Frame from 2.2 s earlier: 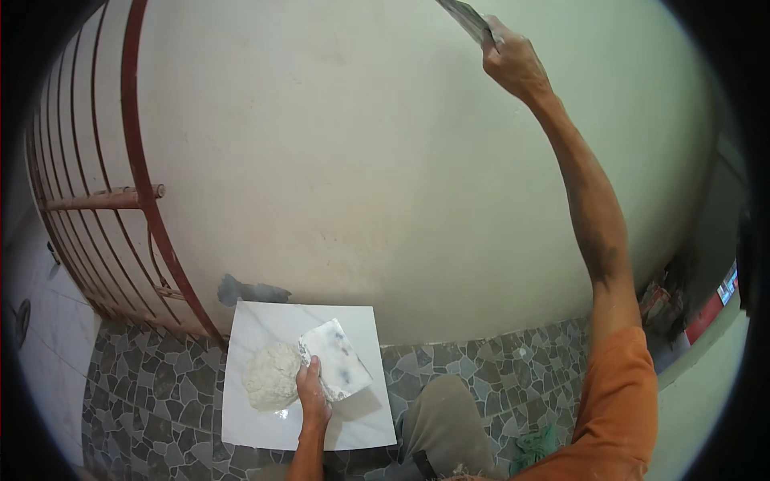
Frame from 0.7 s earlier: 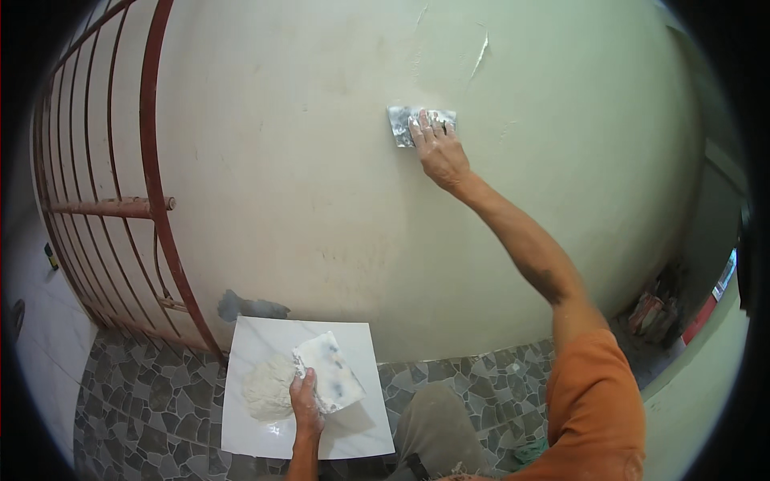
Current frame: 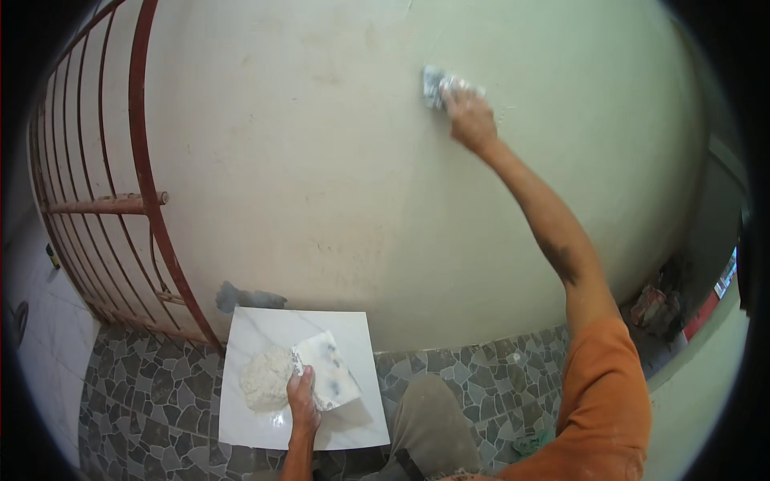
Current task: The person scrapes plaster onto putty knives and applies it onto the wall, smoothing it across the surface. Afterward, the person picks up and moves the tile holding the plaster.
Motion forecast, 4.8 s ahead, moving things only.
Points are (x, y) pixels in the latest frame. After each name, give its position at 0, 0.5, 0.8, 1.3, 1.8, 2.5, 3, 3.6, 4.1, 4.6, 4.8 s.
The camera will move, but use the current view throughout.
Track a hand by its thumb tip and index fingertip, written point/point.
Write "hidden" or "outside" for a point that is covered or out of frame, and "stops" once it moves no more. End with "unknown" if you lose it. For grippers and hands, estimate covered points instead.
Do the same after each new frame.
small metal putty knife: (448, 89) (445, 51) (443, 29) (411, 171) outside (438, 194) (560, 80) (470, 198) (439, 286) (409, 337) (414, 336)
left hand: (307, 368)/(313, 359) (307, 370)/(312, 361) (309, 369)/(313, 361) (309, 372)/(313, 363) (310, 370)/(314, 360) (309, 370)/(314, 362) (310, 372)/(314, 364) (308, 374)/(312, 368) (304, 376)/(309, 372) (303, 380)/(307, 375) (306, 374)/(310, 369)
right hand: (456, 109)/(444, 85) (468, 1)/outside (453, 48)/(437, 24) (414, 182)/(407, 160) (504, 8)/outside (456, 200)/(443, 179) (556, 91)/(559, 86) (475, 215)/(469, 193) (439, 298)/(435, 282) (412, 352)/(410, 337) (416, 341)/(414, 336)

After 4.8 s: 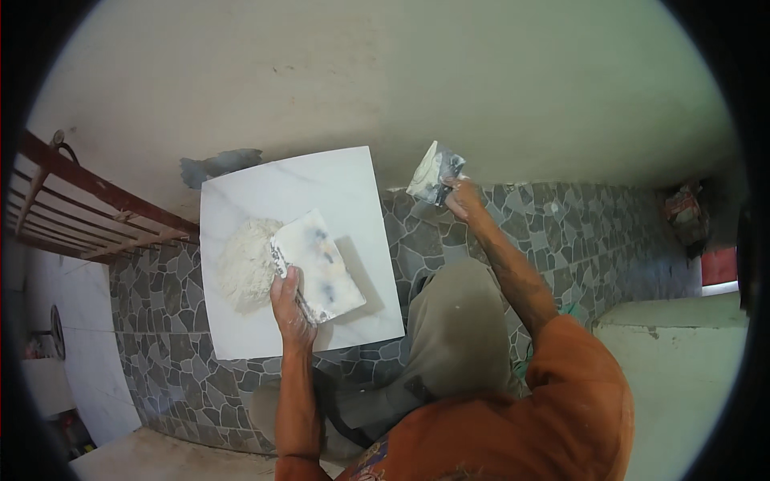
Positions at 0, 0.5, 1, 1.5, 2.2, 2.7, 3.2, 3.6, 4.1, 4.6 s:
small metal putty knife: (436, 173) hidden hidden hidden outside (360, 22) outside hidden (387, 49) hidden

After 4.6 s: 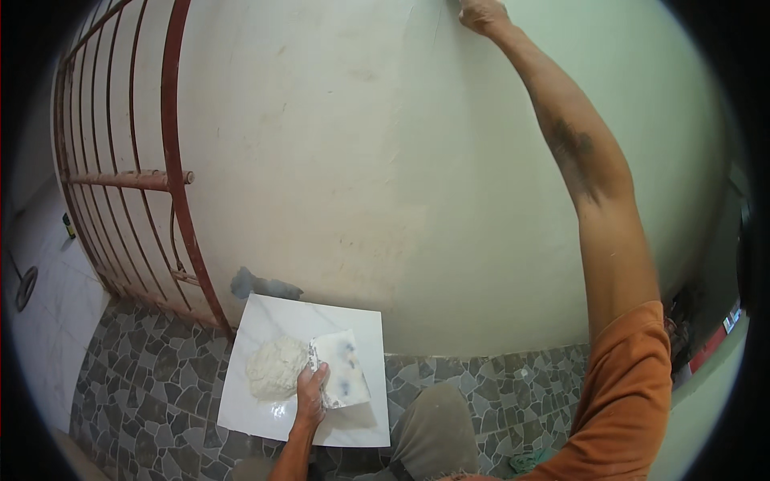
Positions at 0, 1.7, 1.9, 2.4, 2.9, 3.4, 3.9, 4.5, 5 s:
small metal putty knife: (463, 5) (415, 246) (483, 137) (519, 126) (445, 278) (528, 189) (551, 161) (439, 321) (480, 188)
wide plaster-covered putty knife: (339, 369) (336, 373) (336, 372) (334, 374) (331, 374) (332, 375) (330, 375) (325, 381) (332, 378)
left hand: (324, 366)/(329, 357) (320, 368)/(325, 359) (318, 368)/(323, 359) (316, 369)/(321, 362) (314, 371)/(318, 362) (315, 370)/(321, 364) (311, 371)/(317, 364) (306, 376)/(308, 367) (314, 374)/(318, 365)
right hand: (470, 8)/outside (424, 254)/(418, 236) (500, 164)/(490, 144) (525, 146)/(520, 122) (446, 291)/(441, 276) (530, 215)/(530, 204) (553, 183)/(553, 162) (442, 335)/(436, 319) (492, 213)/(486, 192)

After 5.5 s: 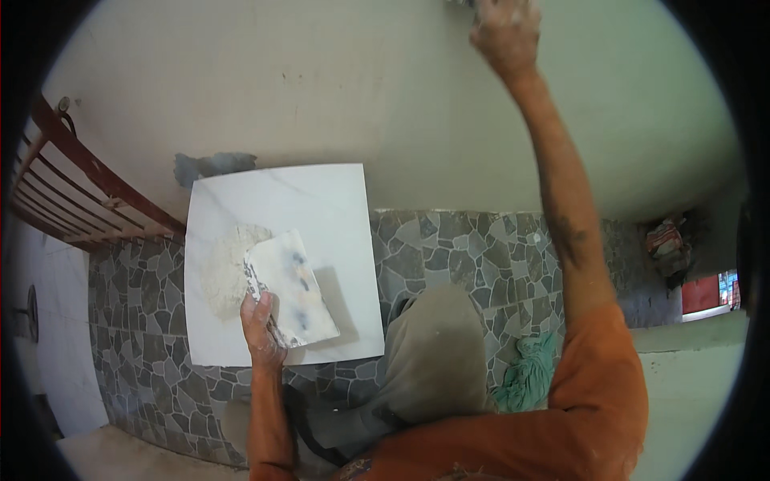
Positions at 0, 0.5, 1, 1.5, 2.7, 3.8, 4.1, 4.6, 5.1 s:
small metal putty knife: (469, 4) (403, 175) (412, 220) (387, 231) (398, 200) (427, 217) (435, 209) (425, 175) (418, 202)
wide plaster-covered putty knife: (290, 290) (284, 302) (282, 303) (268, 315) (274, 314) (278, 302) (283, 306) (273, 304) (276, 306)
left hand: (264, 295)/(270, 276) (258, 308)/(261, 288) (253, 311)/(256, 288) (244, 319)/(246, 297) (237, 323)/(239, 300) (241, 312)/(246, 286) stops
right hand: (493, 9)/outside (404, 191)/(394, 174) (414, 226)/(414, 213) (398, 227)/(394, 223) (408, 189)/(404, 187) (435, 208)/(434, 199) (418, 213)/(423, 209) (429, 168)/(430, 166) (429, 197)/(429, 188)

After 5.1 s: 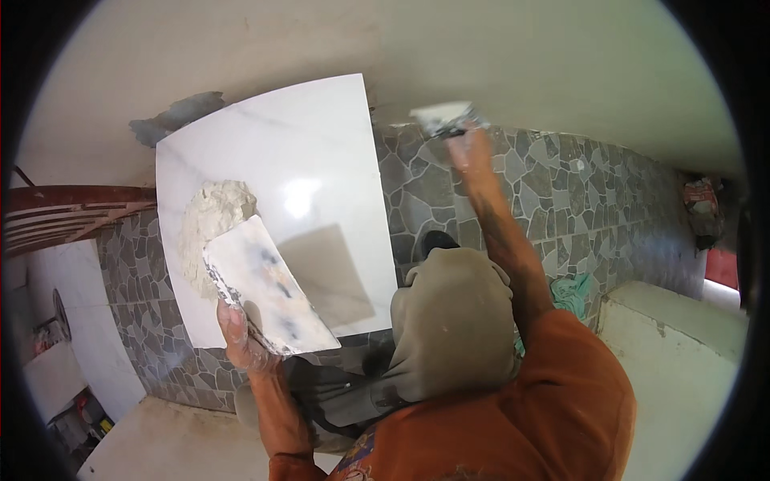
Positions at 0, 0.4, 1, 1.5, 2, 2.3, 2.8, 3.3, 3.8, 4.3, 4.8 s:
small metal putty knife: (448, 119) (407, 134) (390, 104) (401, 65) outside (437, 110) (438, 51) hidden hidden hidden hidden
wide plaster-covered putty knife: (267, 287) (262, 298) (266, 288) (262, 312) (157, 442) (173, 472) hidden hidden hidden hidden hidden
left hand: (224, 313)/(228, 268) (223, 325)/(226, 275) (221, 319)/(223, 268) (214, 347)/(221, 286) (103, 470)/(119, 371) unknown
right hand: (462, 114)/(460, 102) (407, 131)/(405, 129) (406, 96)/(398, 91) (412, 55)/(408, 49) outside (455, 99)/(442, 93) (448, 44)/(442, 44) unknown

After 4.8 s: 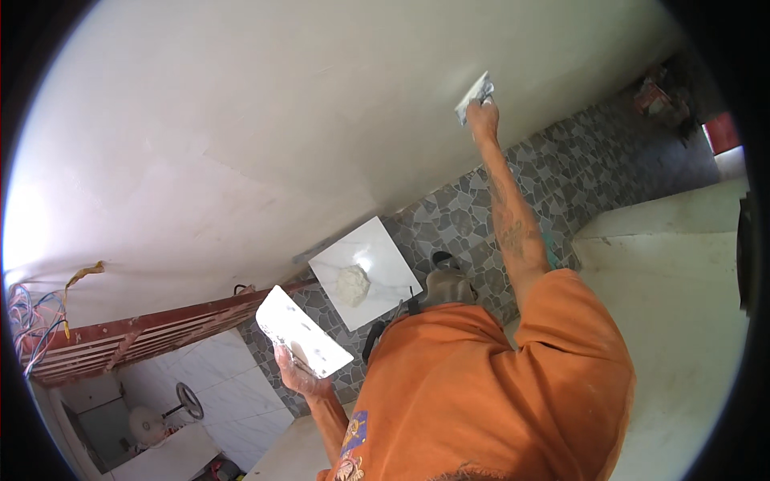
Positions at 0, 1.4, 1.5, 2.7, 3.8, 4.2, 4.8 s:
small metal putty knife: (475, 97) (435, 45) (413, 30) (392, 211) (384, 183) (379, 149) (357, 181)
wide plaster-covered putty knife: (302, 333) (303, 330) (304, 332) (363, 364) (339, 367) (310, 385) (309, 315)
left hand: (275, 351)/(281, 325) (278, 350)/(280, 324) (280, 351)/(282, 326) (343, 378)/(342, 365) (319, 384)/(319, 365) (293, 397)/(292, 379) (287, 325)/(294, 310)
right hand: (471, 98)/(472, 96) (425, 72)/(434, 59) (406, 63)/(413, 46) (398, 202)/(396, 200) (387, 177)/(383, 173) (385, 140)/(386, 134) (384, 197)/(364, 165)

